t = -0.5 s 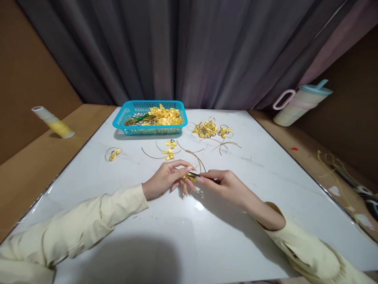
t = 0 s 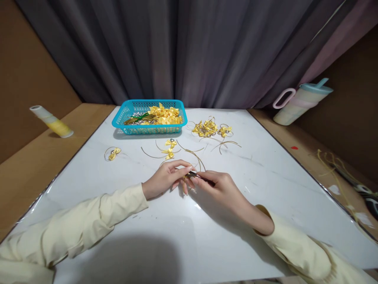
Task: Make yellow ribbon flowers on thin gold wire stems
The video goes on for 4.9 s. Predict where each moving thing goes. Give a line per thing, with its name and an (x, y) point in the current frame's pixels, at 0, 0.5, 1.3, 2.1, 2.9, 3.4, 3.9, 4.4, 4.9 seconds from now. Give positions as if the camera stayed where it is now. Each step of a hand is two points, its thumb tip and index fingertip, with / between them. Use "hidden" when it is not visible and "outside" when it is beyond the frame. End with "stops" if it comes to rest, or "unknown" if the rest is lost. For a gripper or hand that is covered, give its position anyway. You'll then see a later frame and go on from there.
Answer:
pink thread snips: (200, 177) (200, 178) (200, 176) (207, 168) (207, 172) (205, 184) (208, 176) (207, 174) (203, 177)
yellow ribbon flower with gold wire loop: (188, 177) (188, 177) (187, 176) (194, 174) (189, 185) (190, 179) (191, 183) (199, 189) (197, 194)
left hand: (192, 169)/(193, 172) (193, 169)/(194, 172) (192, 167)/(193, 170) (192, 167)/(195, 164) (195, 178)/(194, 185) (193, 176)/(190, 177) (195, 175)/(195, 178) (198, 186)/(196, 184) (199, 190)/(197, 190)
right hand: (195, 178)/(191, 185) (194, 179)/(190, 184) (196, 176)/(193, 186) (197, 175)/(204, 183) (199, 176)/(205, 181) (196, 187)/(192, 187) (199, 182)/(198, 189) (198, 179)/(204, 190) (200, 183)/(202, 190)

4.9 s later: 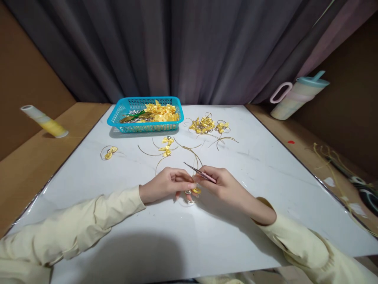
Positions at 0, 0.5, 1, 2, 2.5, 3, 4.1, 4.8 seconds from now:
pink thread snips: (201, 173) (201, 172) (211, 172) (203, 180) (202, 178) (197, 180) stops
yellow ribbon flower with gold wire loop: (195, 190) (193, 192) (190, 182) (186, 181) (186, 180) (184, 180) (186, 177) (186, 177)
left hand: (197, 186)/(195, 187) (196, 187)/(193, 188) (193, 174)/(189, 178) (190, 172)/(188, 175) (189, 170)/(187, 174) stops
right hand: (198, 179)/(200, 186) (194, 177)/(201, 185) (210, 172)/(214, 184) (201, 181)/(210, 194) (199, 179)/(206, 193) (195, 181)/(202, 196) (197, 180)/(205, 195) (195, 181)/(202, 194)

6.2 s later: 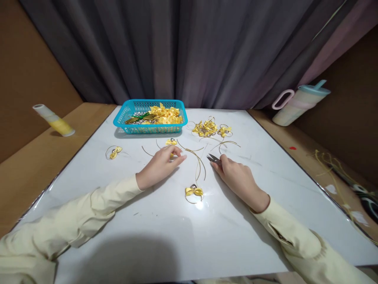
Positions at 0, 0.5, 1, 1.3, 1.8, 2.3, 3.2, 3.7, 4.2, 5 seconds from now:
yellow ribbon flower with gold wire loop: (194, 192) (194, 192) (196, 186) (202, 185) (198, 180) (200, 180) (199, 185) (198, 183) (197, 184) (195, 180)
left hand: (185, 156)/(181, 160) (194, 193)/(186, 186) (198, 192)/(188, 195) (199, 184)/(200, 198) (196, 182)/(197, 194) (195, 190)/(196, 191) (201, 189)/(204, 188) (200, 186)/(203, 188) (197, 187)/(202, 186) (198, 184)/(199, 180)
right hand: (215, 164)/(222, 165) (195, 198)/(198, 196) (200, 189)/(204, 191) (205, 190)/(205, 191) (204, 182)/(204, 183) (206, 178)/(211, 176) (216, 184)/(212, 168) (215, 182)/(207, 166) (216, 182)/(203, 164) (213, 174)/(210, 170)

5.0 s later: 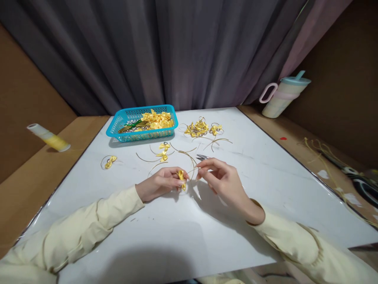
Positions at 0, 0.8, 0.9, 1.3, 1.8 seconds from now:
yellow ribbon flower with gold wire loop: (182, 180) (182, 179) (183, 178) (198, 129) hidden
left hand: (185, 183)/(188, 179) (182, 181)/(179, 187) (183, 179)/(185, 184) (181, 181)/(178, 185) (157, 188)/(171, 198)
right hand: (200, 171)/(197, 169) (204, 169)/(203, 172) (205, 168)/(203, 170) (206, 125)/(201, 127) (171, 131)/(173, 140)

